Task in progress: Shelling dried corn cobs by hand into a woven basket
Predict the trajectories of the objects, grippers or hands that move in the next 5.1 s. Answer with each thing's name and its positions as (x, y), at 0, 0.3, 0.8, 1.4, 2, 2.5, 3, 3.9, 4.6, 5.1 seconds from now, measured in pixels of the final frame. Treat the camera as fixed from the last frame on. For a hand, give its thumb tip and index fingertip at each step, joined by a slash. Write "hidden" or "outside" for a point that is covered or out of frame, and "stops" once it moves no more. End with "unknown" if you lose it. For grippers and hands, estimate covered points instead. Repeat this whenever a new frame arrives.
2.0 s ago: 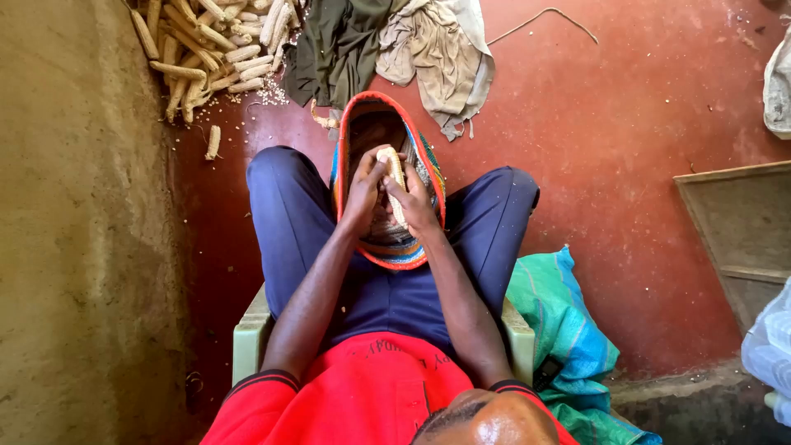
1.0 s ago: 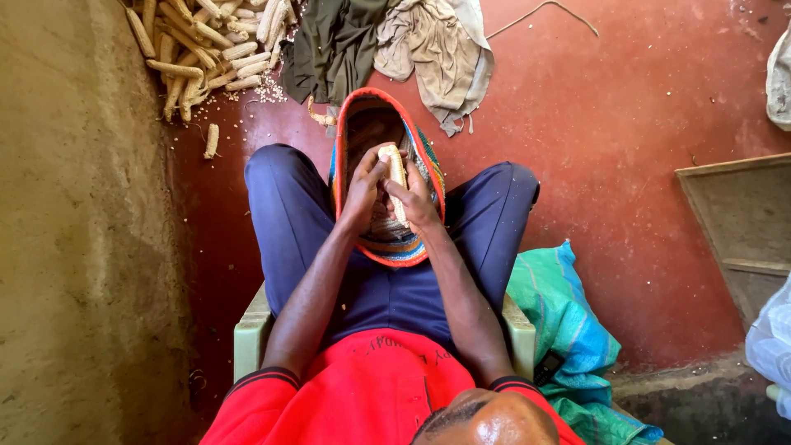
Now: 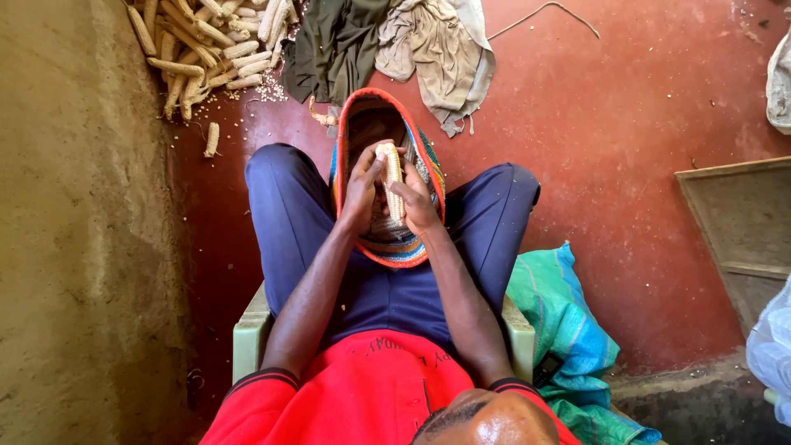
left hand: (386, 155)/(394, 141) (386, 157)/(393, 140) (385, 156)/(388, 141) (381, 155)/(387, 140) (381, 154)/(384, 140) (375, 152)/(370, 138) (388, 155)/(383, 139) (390, 155)/(397, 143) stops

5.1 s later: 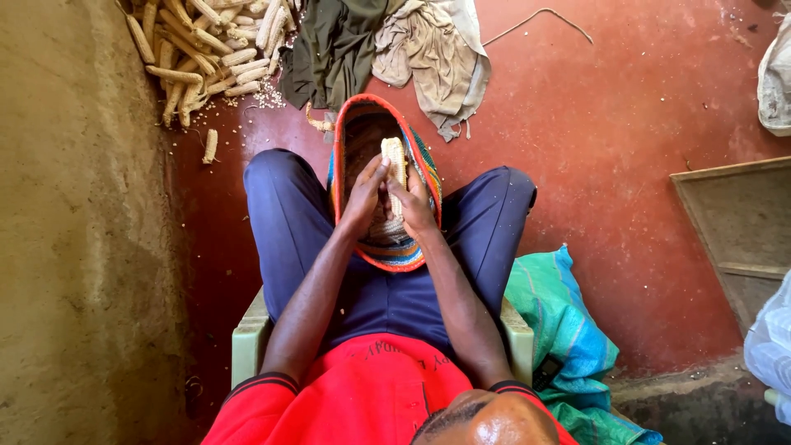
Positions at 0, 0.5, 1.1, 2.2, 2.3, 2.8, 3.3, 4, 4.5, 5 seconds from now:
dried corn cob: (395, 176) (398, 173) (380, 170) (392, 168) (393, 168) (390, 168) (392, 166) (386, 163) (389, 163) (381, 162)
left hand: (389, 161)/(394, 152) (398, 173)/(395, 161) (391, 177)/(385, 166) (398, 181)/(398, 164) (399, 184)/(399, 165) (397, 171)/(397, 170) (400, 177)/(396, 165) (393, 175)/(391, 158) (402, 181)/(394, 151) (390, 168)/(385, 154)
right hand: (384, 177)/(387, 161) (399, 163)/(395, 160) (398, 163)/(393, 156) (403, 162)/(398, 156) (402, 163)/(400, 156) (404, 163)/(395, 178) (402, 162)/(393, 163) (403, 160)/(394, 166) stops

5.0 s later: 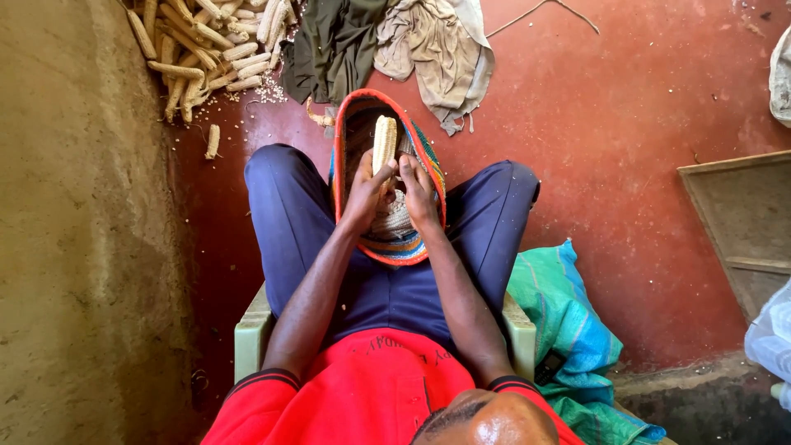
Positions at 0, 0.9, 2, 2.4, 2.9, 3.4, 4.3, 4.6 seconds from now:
left hand: (392, 162)/(387, 148) (395, 179)/(389, 144) (379, 156)/(386, 150) (381, 153)/(385, 147) (384, 155)/(391, 147) (376, 152)/(388, 148) stops
right hand: (404, 154)/(393, 165) (403, 157)/(393, 165) (380, 180)/(378, 164) (379, 181)/(381, 164) (384, 175)/(381, 162) (379, 181)/(376, 162) (378, 178)/(380, 163) (378, 185)/(377, 167)

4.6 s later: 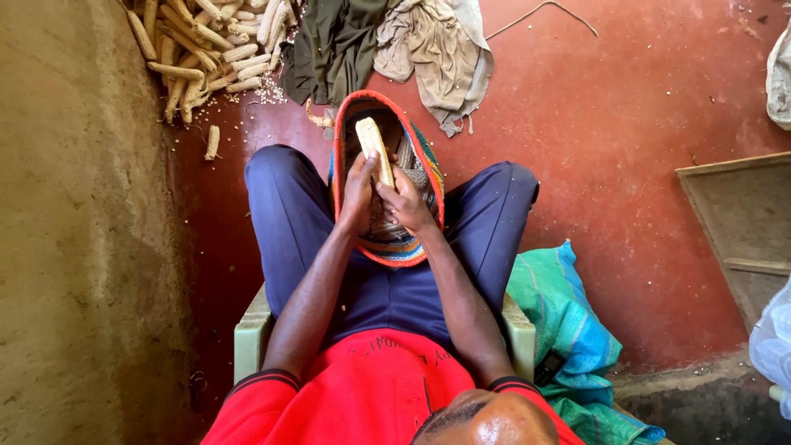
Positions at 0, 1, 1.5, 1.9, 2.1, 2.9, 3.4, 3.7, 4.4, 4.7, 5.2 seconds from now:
dried corn cob: (376, 156) (377, 155) (371, 153) (373, 154) (374, 155) (368, 158) (363, 167) (362, 168) (362, 165) (361, 165) (373, 158)
left hand: (375, 152)/(385, 149) (380, 154)/(388, 153) (370, 151)/(381, 151) (374, 151)/(383, 150) (380, 153)/(381, 148) (369, 150)/(374, 148) (362, 147)/(370, 154) (362, 149)/(360, 154) (384, 163)/(371, 152) (377, 149)/(376, 144) (376, 141)/(382, 138)
right hand: (376, 186)/(375, 169) (374, 176)/(375, 171) (371, 186)/(370, 169) (370, 181)/(370, 170) (372, 184)/(379, 171) (374, 178)/(373, 194) (378, 175)/(376, 184) (387, 172)/(384, 178) (387, 172)/(383, 180) (383, 173)/(384, 171) (375, 173)/(374, 172)

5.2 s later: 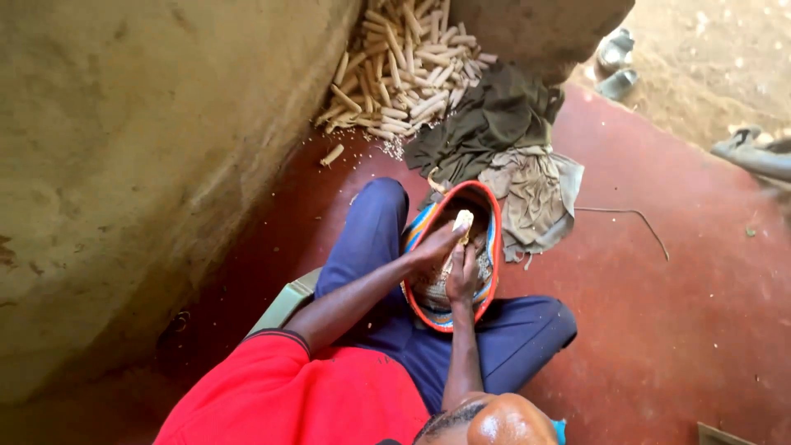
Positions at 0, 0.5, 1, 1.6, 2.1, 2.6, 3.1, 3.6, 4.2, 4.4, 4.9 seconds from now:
dried corn cob: (460, 232) (450, 238) (450, 237) (462, 231) (455, 234) (455, 239) (454, 240) (455, 245) stops
left hand: (467, 220)/(471, 221) (464, 222)/(464, 228) (469, 228)/(467, 235) (476, 223)/(478, 228) (459, 222)/(461, 221) (467, 233)/(463, 226) (468, 239)/(464, 231) (472, 236)/(469, 229) (469, 228)/(467, 232) (473, 236)/(466, 232) (475, 231)/(471, 236)
right hand: (461, 243)/(457, 243) (458, 249)/(452, 242) (463, 249)/(453, 248) (466, 237)/(465, 229) (468, 240)/(464, 240) (475, 240)/(473, 237) (478, 240)/(476, 236) stops

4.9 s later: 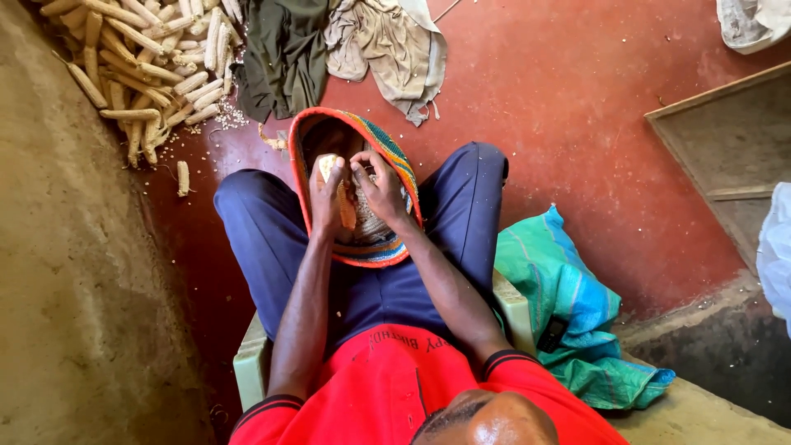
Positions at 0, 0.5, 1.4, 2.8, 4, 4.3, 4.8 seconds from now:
dried corn cob: (337, 188) (340, 186) (340, 195) (339, 200) (326, 202) (329, 195) (360, 180)
left hand: (341, 159)/(343, 166) (352, 165)/(347, 166) (336, 162)/(341, 167) (339, 160)/(349, 167) (321, 164)/(328, 164) (317, 162)/(320, 157) (301, 178)/(282, 168)
right hand: (354, 163)/(351, 161) (358, 161)/(353, 160) (352, 162)/(348, 163) (342, 175)/(333, 170) (331, 180)/(325, 180) (359, 162)/(353, 159) (348, 192)/(359, 165)

